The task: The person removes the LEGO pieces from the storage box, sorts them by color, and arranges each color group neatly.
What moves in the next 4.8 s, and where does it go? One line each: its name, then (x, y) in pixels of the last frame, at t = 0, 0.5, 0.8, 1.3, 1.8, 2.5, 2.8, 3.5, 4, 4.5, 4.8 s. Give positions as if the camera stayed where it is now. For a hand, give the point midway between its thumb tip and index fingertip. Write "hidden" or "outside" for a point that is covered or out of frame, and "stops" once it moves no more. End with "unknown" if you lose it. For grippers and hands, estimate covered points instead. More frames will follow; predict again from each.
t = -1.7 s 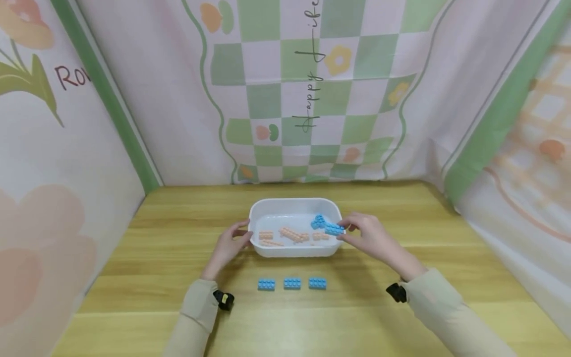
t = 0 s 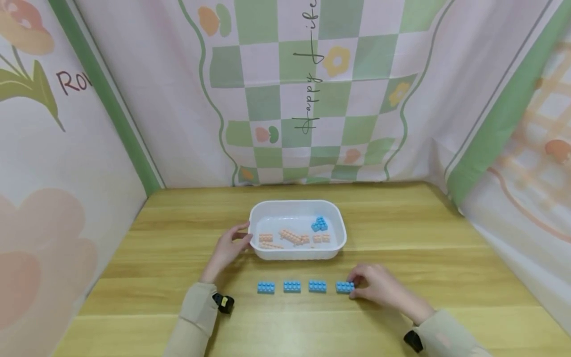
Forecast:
right hand: (359, 290) (358, 289) (357, 289) (363, 278) (365, 257) (340, 225) (336, 222) stops

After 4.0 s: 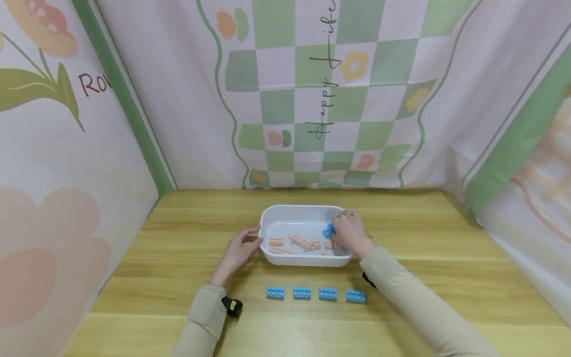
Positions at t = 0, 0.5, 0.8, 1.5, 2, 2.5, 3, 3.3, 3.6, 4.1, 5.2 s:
blue 2x4 LEGO brick: (330, 232) (329, 229) (328, 230) (326, 225) (322, 218) (333, 222) (354, 235) (369, 246) (380, 264) (385, 284) (380, 297)
right hand: (348, 232) (344, 232) (344, 231) (338, 226) (333, 219) (346, 224) (368, 239) (382, 251) (395, 269) (398, 289) (393, 299)

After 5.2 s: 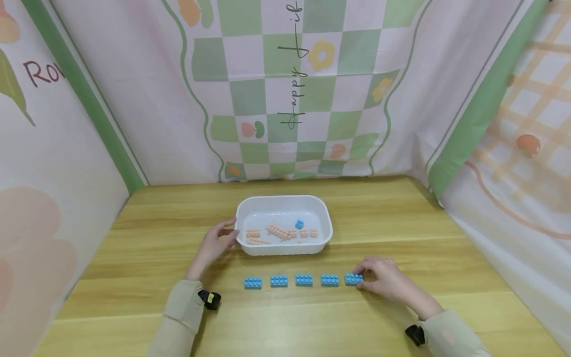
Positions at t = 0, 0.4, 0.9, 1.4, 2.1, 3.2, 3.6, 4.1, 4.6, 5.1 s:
right hand: (366, 280) (365, 280) (364, 280) (367, 267) (363, 237) (312, 215) (307, 219) stops

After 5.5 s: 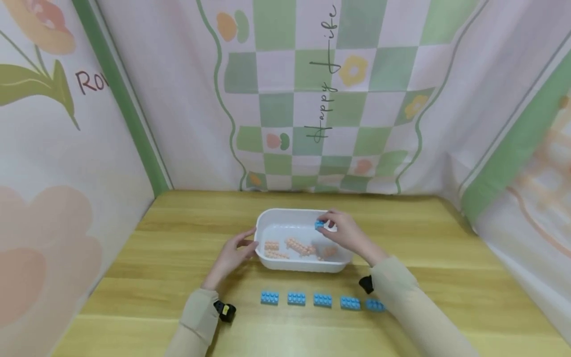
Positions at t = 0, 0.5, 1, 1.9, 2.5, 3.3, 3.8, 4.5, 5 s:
small blue square LEGO brick: (319, 225) (367, 232) (398, 252) (409, 295) (404, 308) stops
right hand: (329, 226) (378, 235) (408, 255) (420, 298) (415, 311) (411, 312) (411, 311) (418, 300) (407, 273)

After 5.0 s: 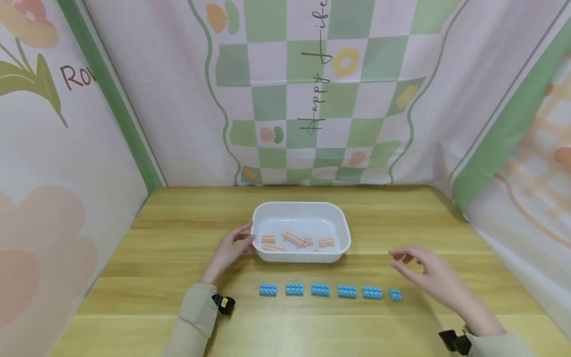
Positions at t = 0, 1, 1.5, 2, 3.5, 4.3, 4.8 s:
long pale pink LEGO piece with pegs: (294, 239) (294, 239) (294, 239) (292, 237) (292, 230) (288, 276) (275, 307)
right hand: (401, 261) (314, 229) (304, 232) (304, 238) (301, 231) (302, 280) (289, 309)

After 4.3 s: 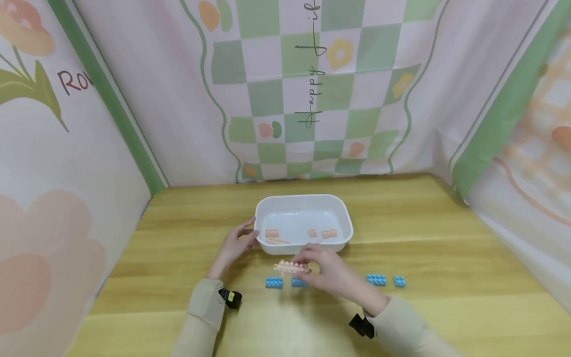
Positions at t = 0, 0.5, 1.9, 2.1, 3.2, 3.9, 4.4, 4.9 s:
long pale pink LEGO piece with pegs: (291, 268) (280, 297) (271, 311) stops
right hand: (305, 271) (294, 300) (285, 315) (286, 314) (294, 284) (317, 237) (325, 225) (327, 223)

